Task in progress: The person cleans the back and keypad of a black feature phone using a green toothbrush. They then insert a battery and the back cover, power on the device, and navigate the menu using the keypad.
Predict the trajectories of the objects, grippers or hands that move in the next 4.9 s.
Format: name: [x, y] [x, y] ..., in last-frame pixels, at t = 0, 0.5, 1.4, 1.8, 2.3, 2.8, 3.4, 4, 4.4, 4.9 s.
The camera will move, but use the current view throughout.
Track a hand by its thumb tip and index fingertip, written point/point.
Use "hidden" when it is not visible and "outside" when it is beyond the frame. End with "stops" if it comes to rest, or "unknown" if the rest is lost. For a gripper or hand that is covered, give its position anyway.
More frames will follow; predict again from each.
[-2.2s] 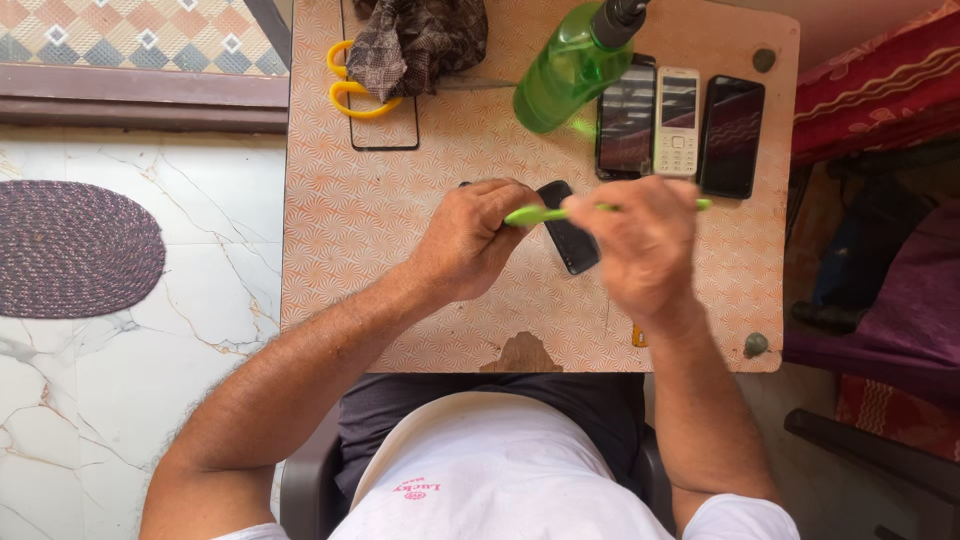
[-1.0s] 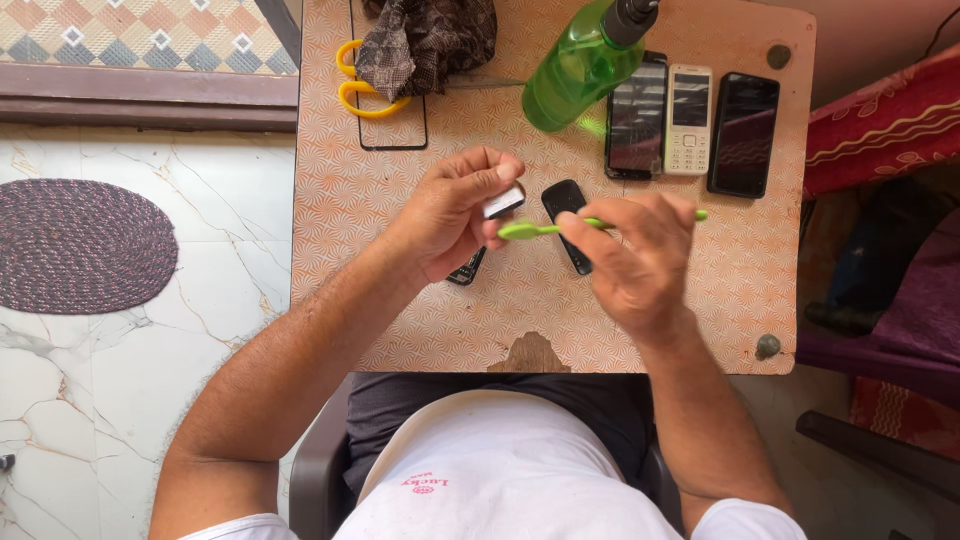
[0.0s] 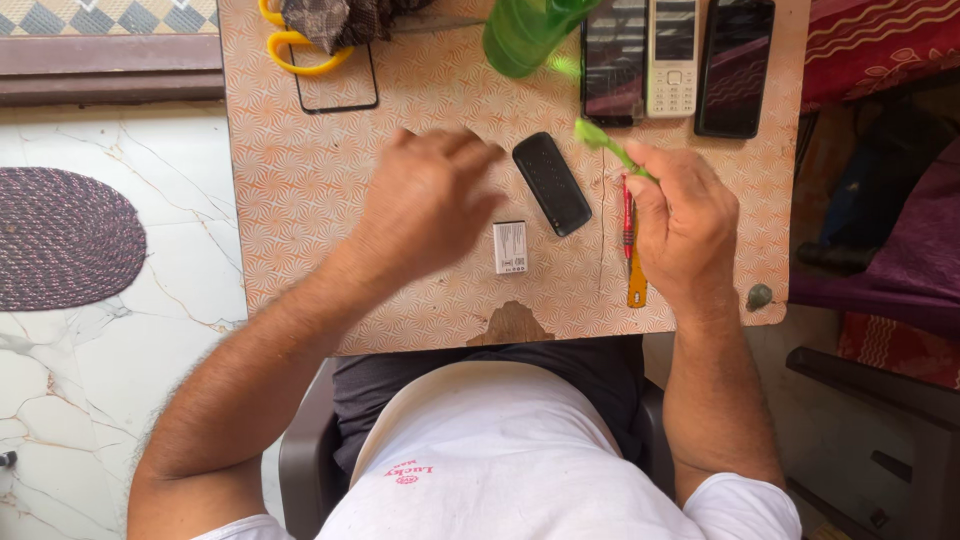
green toothbrush: [631, 164] [606, 177] [631, 176] [597, 182] [563, 183] [566, 180] [642, 179] [552, 200] [531, 151] [494, 147]
black phone back cover: [552, 185] [553, 179] [551, 168] [487, 152] [481, 145] [481, 146] [480, 144] [478, 148] [491, 158] [499, 169]
left hand: [505, 196]/[501, 149] [491, 170]/[499, 146] [511, 167]/[502, 133] [484, 141]/[489, 141] [486, 141]/[492, 140] [485, 141]/[489, 144] [474, 136]/[482, 132] [479, 144]/[485, 143] [496, 152]/[502, 142] [509, 161]/[514, 148]
right hand: [632, 174]/[633, 150] [582, 186]/[593, 143] [583, 186]/[608, 166] [594, 197]/[594, 181] [590, 202]/[573, 178] [589, 203]/[574, 176] [640, 202]/[648, 168] [578, 215]/[560, 198] [561, 170]/[540, 141] [526, 163]/[497, 137]

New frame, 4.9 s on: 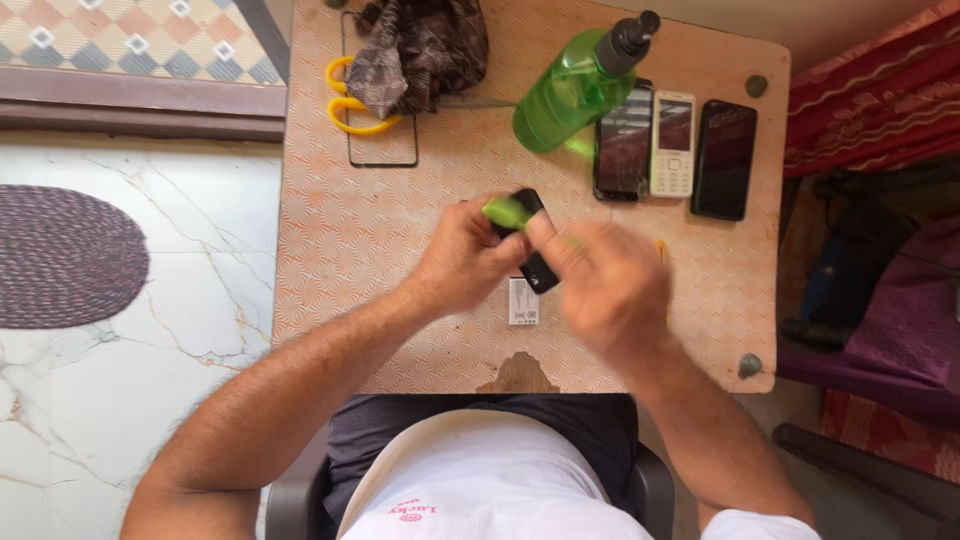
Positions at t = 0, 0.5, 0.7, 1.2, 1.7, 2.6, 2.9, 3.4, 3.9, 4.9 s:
green toothbrush: [531, 225] [561, 262] [565, 257] [551, 218] [605, 310] [614, 241] [594, 264] [644, 268] [541, 303] [510, 308]
black phone back cover: [528, 241] [514, 217] [512, 215] [539, 258] [523, 220] [532, 257] [533, 255] [517, 276] [439, 311] [448, 322]
left hand: [533, 234]/[537, 222] [515, 209]/[517, 199] [513, 209]/[511, 200] [542, 257]/[544, 235] [519, 209]/[512, 167] [538, 252]/[556, 225] [544, 247]/[559, 228] [522, 276]/[542, 244] [443, 322]/[450, 284] [460, 329]/[462, 320]
right hand: [557, 240]/[536, 217] [583, 275]/[567, 262] [590, 275]/[576, 257] [567, 237]/[563, 215] [566, 287]/[579, 245] [620, 258]/[622, 228] [605, 274]/[582, 255] [640, 280]/[652, 249] [547, 324]/[541, 301] [536, 319]/[506, 304]

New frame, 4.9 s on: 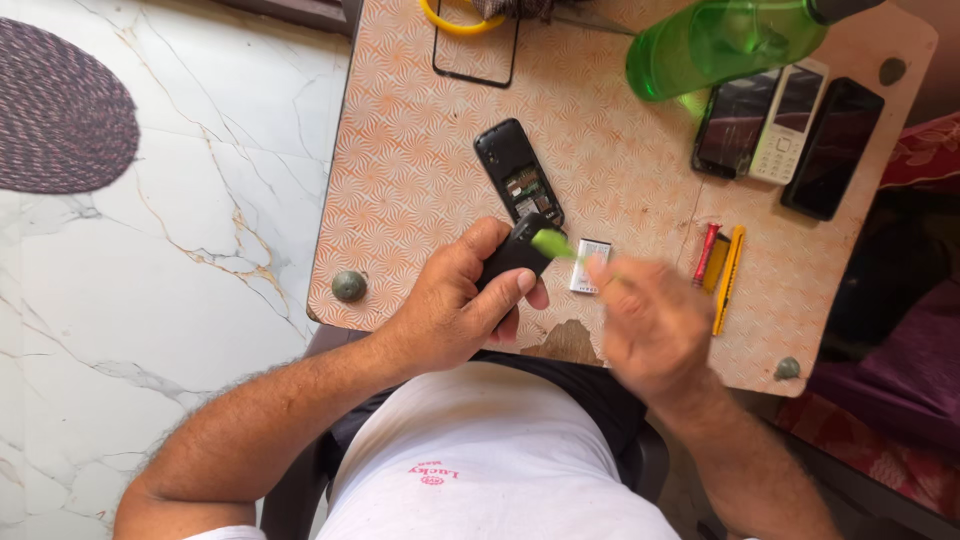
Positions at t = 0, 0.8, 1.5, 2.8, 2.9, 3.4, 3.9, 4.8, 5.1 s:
green toothbrush: [588, 262] [585, 251] [601, 269] [606, 258] [601, 267] [600, 267] [595, 273] [614, 265] [625, 256]
black phone back cover: [513, 266] [528, 267] [536, 267] [546, 269] [541, 265] [540, 266] [547, 264] [563, 270] [562, 268]
left hand: [527, 276]/[529, 265] [541, 270]/[549, 250] [548, 275]/[552, 255] [558, 280]/[560, 263] [554, 274]/[554, 259] [555, 273]/[550, 264] [559, 272]/[559, 257] [574, 282]/[569, 270] [572, 278]/[568, 270]
right hand: [611, 280]/[589, 259] [600, 278]/[596, 263] [619, 284]/[611, 269] [621, 277]/[616, 260] [618, 284]/[612, 267] [612, 284]/[611, 267] [609, 288]/[609, 272] [621, 284]/[627, 267] [628, 277]/[633, 258]

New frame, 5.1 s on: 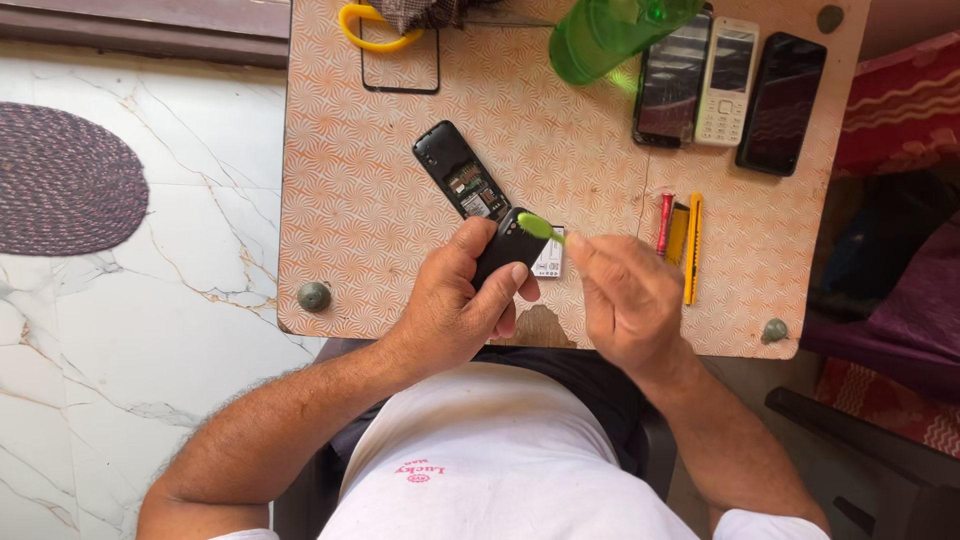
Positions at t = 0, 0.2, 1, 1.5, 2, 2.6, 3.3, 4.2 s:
green toothbrush: [566, 240] [570, 249] [652, 298] [619, 244] [593, 242] [574, 244] [546, 252] [591, 232]
black phone back cover: [506, 260] [501, 251] [598, 230] [602, 202] stops
left hand: [519, 269]/[515, 261] [516, 262]/[511, 254] [504, 243]/[489, 190] [502, 183]/[438, 90] [481, 169]/[489, 156] [430, 163]/[501, 179] [436, 170]/[517, 166] [397, 146]/[493, 153]
right hand: [575, 261]/[571, 240] [584, 265]/[574, 251] [618, 253]/[631, 247] [612, 257]/[616, 224] [598, 260]/[602, 231] [580, 251]/[579, 234] [576, 253]/[553, 243] [608, 250]/[604, 230]

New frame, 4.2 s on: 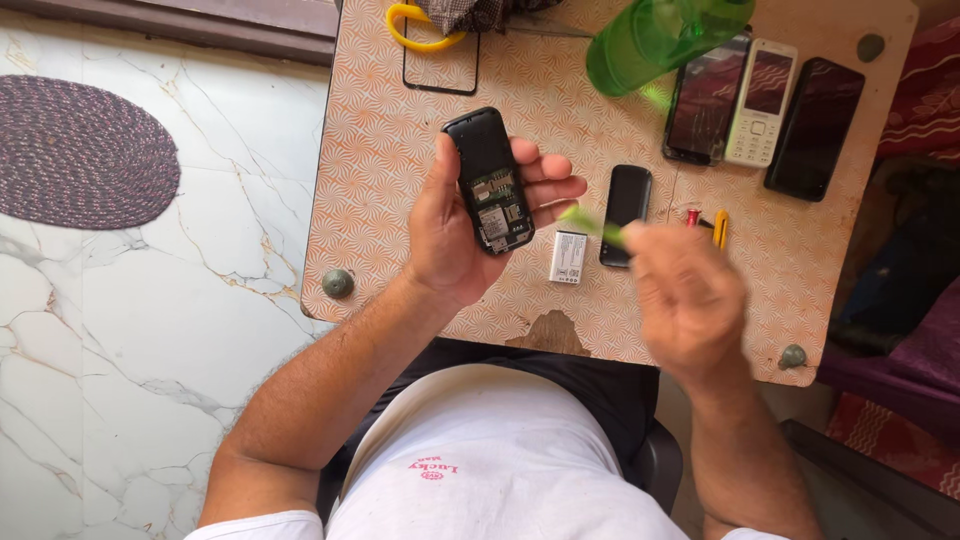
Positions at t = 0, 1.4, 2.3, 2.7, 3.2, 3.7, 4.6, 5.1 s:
green toothbrush: [619, 237] [598, 234] [605, 227] [579, 243] [588, 226] [596, 222] [618, 219] [603, 227]
left hand: [433, 139]/[528, 152] [456, 146]/[546, 161] [423, 144]/[518, 137] [432, 142]/[527, 143] [435, 143]/[527, 153] [445, 145]/[531, 158] [440, 145]/[537, 154] [444, 148]/[541, 157]
right hand: [635, 256]/[634, 235] [631, 241]/[595, 227] [620, 241]/[609, 226] [613, 249]/[585, 238] [624, 227]/[594, 220] [618, 229]/[597, 219] [635, 234]/[622, 208] [622, 233]/[602, 222]

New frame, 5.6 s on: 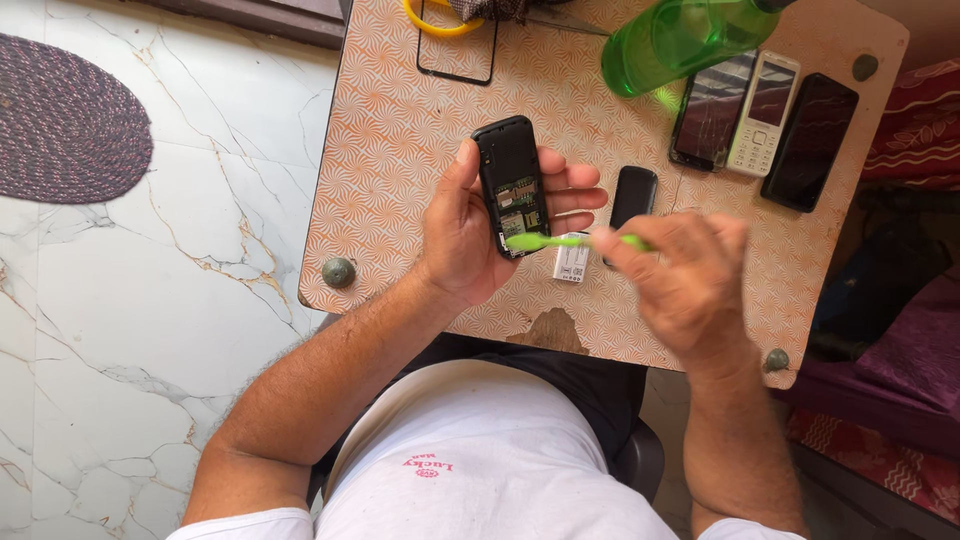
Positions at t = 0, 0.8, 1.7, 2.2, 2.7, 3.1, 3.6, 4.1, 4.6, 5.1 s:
green toothbrush: [600, 241] [599, 237] [596, 242] [592, 246] [596, 242] [609, 235] [677, 225] [608, 233] stops
right hand: [624, 244]/[598, 236] [630, 239]/[598, 231] [630, 242]/[598, 234] [628, 246]/[596, 239] [629, 242]/[602, 232] [633, 237]/[611, 229] [700, 234]/[682, 221] [638, 229]/[610, 223] [626, 240]/[604, 234] [635, 235]/[605, 232]

